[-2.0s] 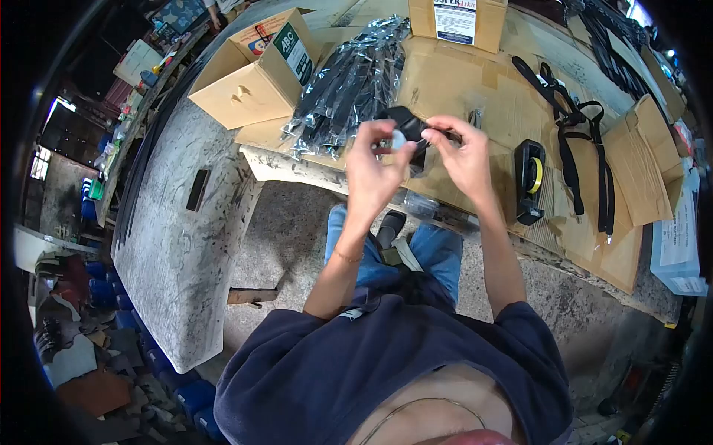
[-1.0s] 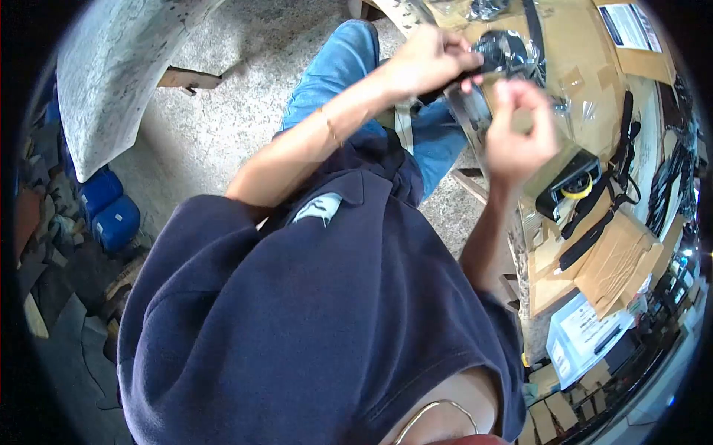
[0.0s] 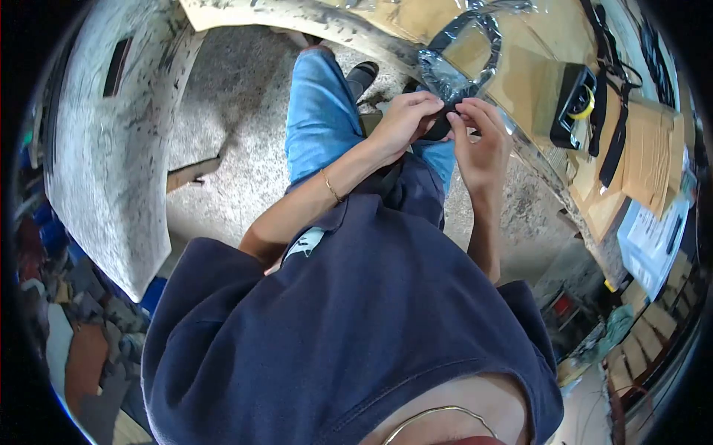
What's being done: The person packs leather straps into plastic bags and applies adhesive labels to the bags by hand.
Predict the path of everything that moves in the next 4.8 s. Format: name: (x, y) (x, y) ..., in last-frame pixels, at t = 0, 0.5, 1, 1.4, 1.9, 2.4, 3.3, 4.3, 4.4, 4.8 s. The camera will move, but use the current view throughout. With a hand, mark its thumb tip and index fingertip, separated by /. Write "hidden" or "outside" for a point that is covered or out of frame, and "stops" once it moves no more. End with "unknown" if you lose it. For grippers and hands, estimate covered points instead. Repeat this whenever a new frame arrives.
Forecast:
black Y-shaped strap in clear plastic sleeves: (462, 61) (466, 53) (451, 62) (446, 64) (449, 61) (449, 67) (453, 70) (462, 51) stops
left hand: (440, 106)/(444, 111) (444, 109)/(441, 113) (441, 116)/(440, 116) (434, 118)/(432, 118) (436, 125)/(439, 121) (435, 129)/(437, 125) (432, 127)/(432, 125) (427, 117)/(431, 122) stops
right hand: (455, 118)/(460, 110) (458, 115)/(462, 112) (448, 125)/(450, 115) (445, 128)/(455, 114) (444, 110)/(457, 95) (441, 116)/(460, 100) (440, 112)/(462, 103) (591, 143)/(592, 142) (580, 137)/(578, 137) (574, 136)/(570, 138)

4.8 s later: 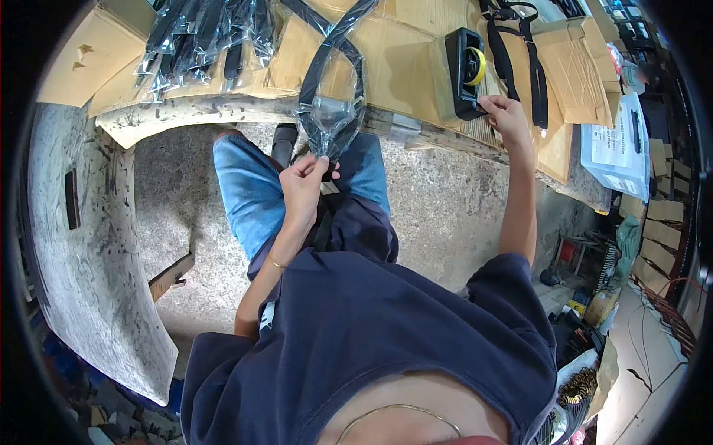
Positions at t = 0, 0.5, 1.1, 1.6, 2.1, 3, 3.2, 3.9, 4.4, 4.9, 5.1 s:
black Y-shaped strap in clear plastic sleeves: (332, 83) (335, 84) (337, 78) (336, 79) (336, 78) (299, 92) (289, 92) (295, 95) (293, 94) (300, 91) (305, 88)
left hand: (326, 158)/(331, 164) (329, 156)/(335, 160) (329, 154)/(335, 158) (329, 154)/(335, 157) (330, 153)/(336, 156) (304, 154)/(309, 157) (296, 157)/(300, 161) (299, 157)/(305, 158) (297, 153)/(303, 151) (302, 148)/(308, 145) (302, 146)/(308, 142)
right hand: (481, 101)/(478, 105) (489, 96)/(486, 100) (487, 116)/(490, 109) (483, 121)/(483, 107) (479, 128)/(482, 104) (310, 141)/(312, 143) (298, 146)/(298, 148) (306, 146)/(301, 143) (305, 146)/(290, 135) (314, 145)/(293, 131) (318, 146)/(295, 130)

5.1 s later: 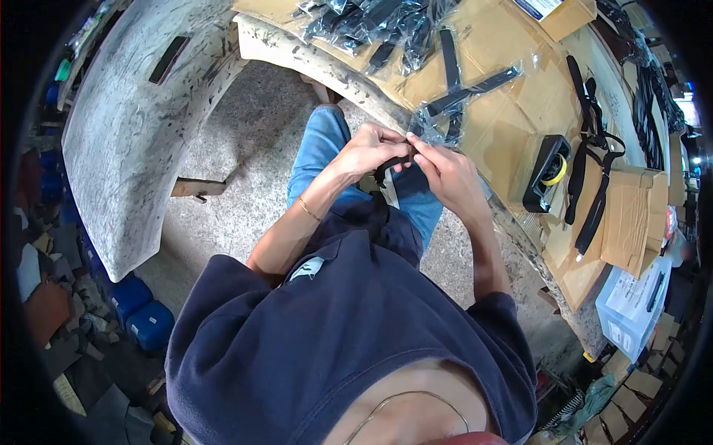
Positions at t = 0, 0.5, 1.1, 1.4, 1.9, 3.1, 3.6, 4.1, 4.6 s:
black Y-shaped strap in clear plastic sleeves: (438, 111) (444, 106) (479, 76) outside (612, 16) (628, 60) (578, 54) (514, 61) (512, 86)
left hand: (409, 151)/(413, 152) (413, 145)/(412, 153) (475, 74)/(476, 61) unknown
right hand: (421, 159)/(413, 136) (421, 178)/(421, 135) (472, 91)/(477, 57) outside unknown

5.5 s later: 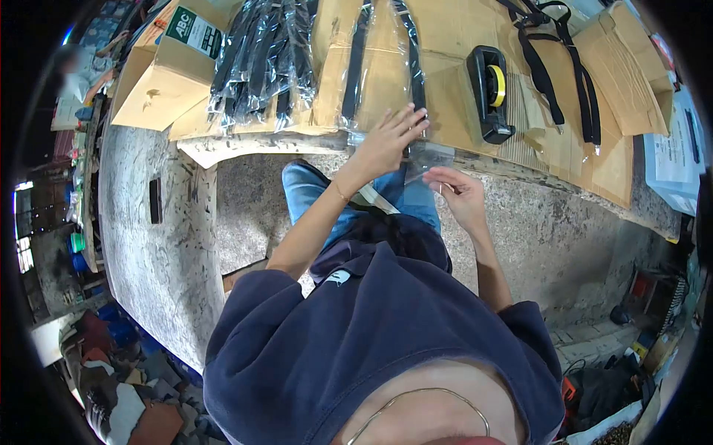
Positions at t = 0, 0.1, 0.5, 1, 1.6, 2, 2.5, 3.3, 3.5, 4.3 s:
black Y-shaped strap in clear plastic sleeves: (401, 67) (401, 66) (403, 62) (401, 54) (402, 57) (404, 54) (405, 59) (408, 55) (406, 52) (399, 47)
left hand: (401, 140)/(424, 121) (405, 152)/(426, 126) (421, 146)/(419, 98) (430, 118)/(431, 92) (433, 112)/(437, 91) (428, 106)/(432, 85) (434, 106)/(427, 80) (424, 147)/(404, 101) (414, 140)/(392, 108) (428, 65)/(426, 43)
right hand: (434, 184)/(430, 172) (435, 180)/(431, 170) (443, 125)/(441, 124) (438, 83)/(438, 81) (437, 141)/(436, 128) (440, 140)/(442, 128) (433, 146)/(437, 133) (434, 104)/(442, 95) (427, 125)/(436, 109) (449, 183)/(439, 165)

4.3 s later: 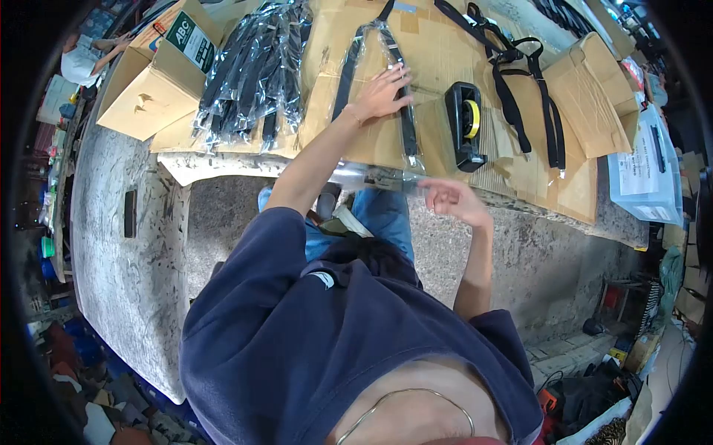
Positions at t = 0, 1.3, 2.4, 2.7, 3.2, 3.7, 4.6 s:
black Y-shaped strap in clear plastic sleeves: (388, 80) (390, 85) (391, 90) (391, 88) (394, 90) (394, 96) (391, 87)
left hand: (410, 99)/(410, 77) (436, 145)/(434, 120) (424, 167)/(431, 144) (420, 145)/(427, 121) (410, 200)/(428, 165) (416, 191)/(430, 163) (415, 146)/(415, 126)
right hand: (428, 207)/(419, 190) (424, 197)/(433, 192) (422, 215)/(418, 200) (430, 197)/(431, 186) (429, 220)/(427, 210) (434, 166)/(431, 160) (422, 140)/(430, 126)

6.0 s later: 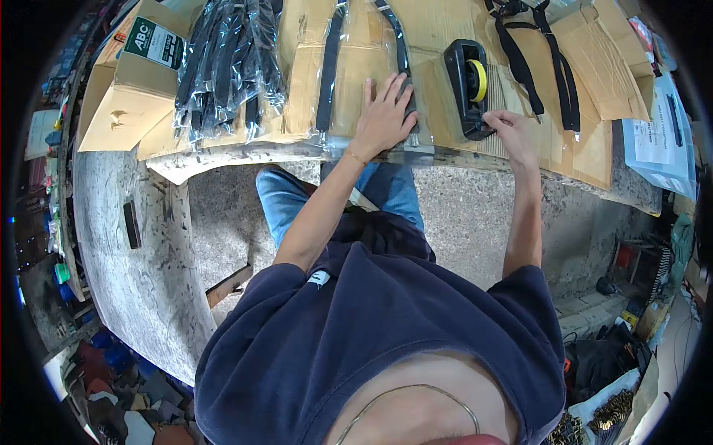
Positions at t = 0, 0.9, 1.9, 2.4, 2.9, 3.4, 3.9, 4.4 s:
black Y-shaped strap in clear plastic sleeves: (384, 53) (388, 56) (377, 51) (376, 49) (379, 53) (377, 51) (375, 42) (373, 37)
right hand: (488, 116)/(485, 117) (491, 139)/(495, 128) (419, 68)/(412, 67) (413, 74)/(405, 73) (411, 75)/(406, 74) (405, 73)/(409, 78) (407, 74)/(415, 68) (407, 72)/(424, 63)

